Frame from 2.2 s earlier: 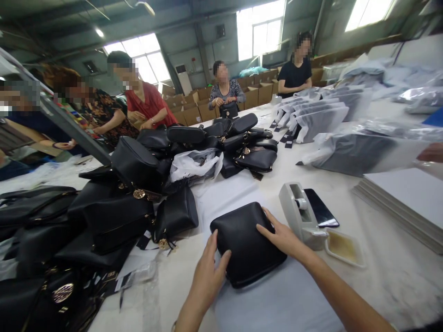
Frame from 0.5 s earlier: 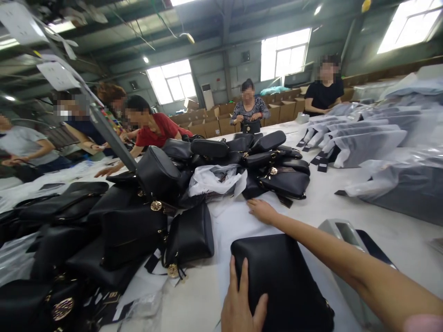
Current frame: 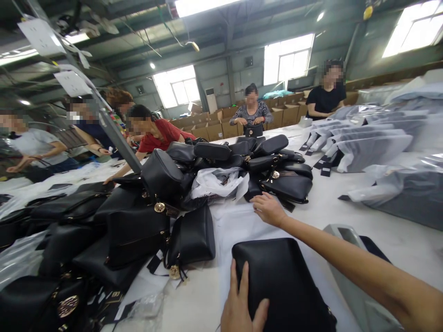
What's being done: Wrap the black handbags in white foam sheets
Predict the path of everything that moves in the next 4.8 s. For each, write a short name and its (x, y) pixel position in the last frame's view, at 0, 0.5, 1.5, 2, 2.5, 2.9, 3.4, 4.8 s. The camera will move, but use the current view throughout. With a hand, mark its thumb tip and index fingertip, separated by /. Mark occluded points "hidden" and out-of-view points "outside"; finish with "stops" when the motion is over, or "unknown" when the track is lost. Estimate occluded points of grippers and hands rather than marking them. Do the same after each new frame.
black handbag: (282, 286) (286, 301) (286, 293) (284, 297) (280, 288) stops
white foam sheet: (253, 229) (264, 238) (272, 267) (271, 275) (272, 271) (270, 274) (273, 275) (276, 276)
left hand: (258, 302)/(244, 265) (263, 262)/(263, 230) outside/(288, 307) outside/(289, 310) outside/(284, 326) (270, 320)/(278, 316) (265, 293)/(265, 277) (292, 329)/(295, 301)
right hand: (256, 209)/(254, 210) (288, 258)/(276, 249) outside outside (316, 326)/(313, 326) (318, 316)/(302, 307) (299, 286)/(301, 286) (411, 315)/(399, 306)

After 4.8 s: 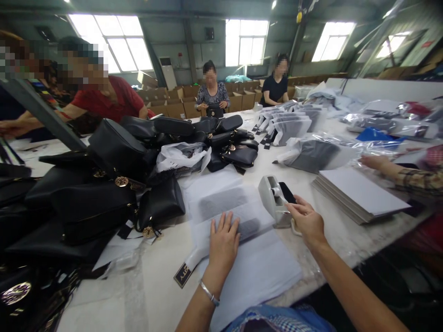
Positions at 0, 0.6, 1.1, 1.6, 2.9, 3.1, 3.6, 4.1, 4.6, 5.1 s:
white foam sheet: (230, 214) (228, 209) (231, 207) (235, 206) (232, 210) (231, 212) (231, 210) (230, 209) (229, 216) (229, 215)

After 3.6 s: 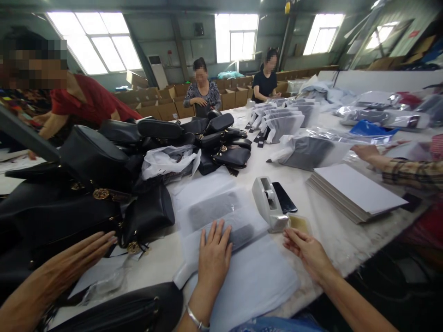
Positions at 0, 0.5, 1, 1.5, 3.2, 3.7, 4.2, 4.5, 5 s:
black handbag: (220, 221) (220, 221) (226, 226) (226, 228) (236, 168) hidden hidden hidden (302, 163)
white foam sheet: (222, 220) (222, 220) (228, 228) (228, 227) (234, 169) hidden hidden hidden (300, 161)
black handbag: (132, 312) (132, 312) (132, 312) (132, 312) (132, 312) (132, 312) (132, 312) (120, 329) (188, 254)
left hand: (228, 243)/(232, 227) (223, 240)/(227, 223) (200, 230)/(201, 212) (200, 230)/(199, 212) (220, 186)/(205, 173) (221, 217)/(220, 204) outside outside (141, 313)/(130, 279)
right hand: (288, 228)/(285, 230) (292, 233)/(284, 233) (213, 228)/(217, 225) (209, 225)/(209, 211) (265, 164)/(259, 152) unknown

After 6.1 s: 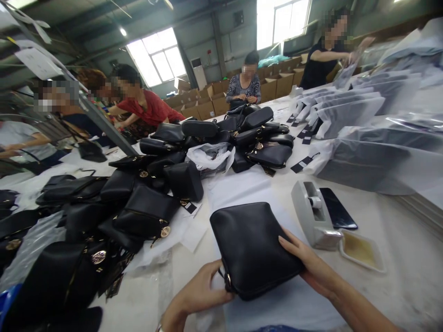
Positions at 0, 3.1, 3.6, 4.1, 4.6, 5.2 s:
black handbag: (255, 249) (256, 222) (255, 228) stops
white foam sheet: (260, 254) (240, 189) (248, 189) (251, 210) (253, 211) (259, 227)
left hand: (236, 295)/(239, 279) (244, 234)/(246, 221) (241, 199)/(244, 190) (248, 234)/(252, 233) (251, 239)/(255, 237) (258, 257)/(262, 241)
right hand: (281, 236)/(274, 221) (242, 176)/(240, 177) (259, 197)/(252, 178) (284, 223)/(268, 222) (286, 227)/(271, 223) (300, 311)/(291, 290)

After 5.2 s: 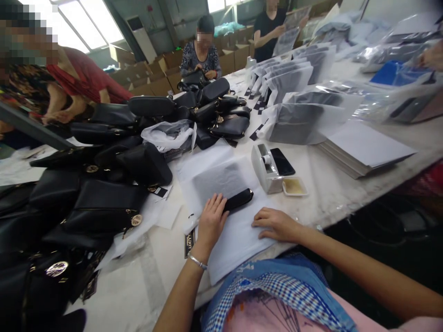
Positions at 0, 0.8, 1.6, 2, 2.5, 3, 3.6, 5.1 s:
white foam sheet: (225, 189) (219, 186) (218, 184) (219, 184) (222, 185) stops
left hand: (227, 212)/(228, 199) (233, 221)/(228, 205) (214, 207)/(223, 204) (217, 196)/(217, 198) (215, 195)/(219, 184) (222, 205)/(227, 192) stops
right hand: (259, 237)/(253, 227) (243, 200)/(243, 202) (242, 192)/(235, 194) (234, 190)/(236, 189) (234, 185)/(231, 179) (275, 167)/(277, 165) (283, 174)/(281, 173) (241, 164)/(244, 160)

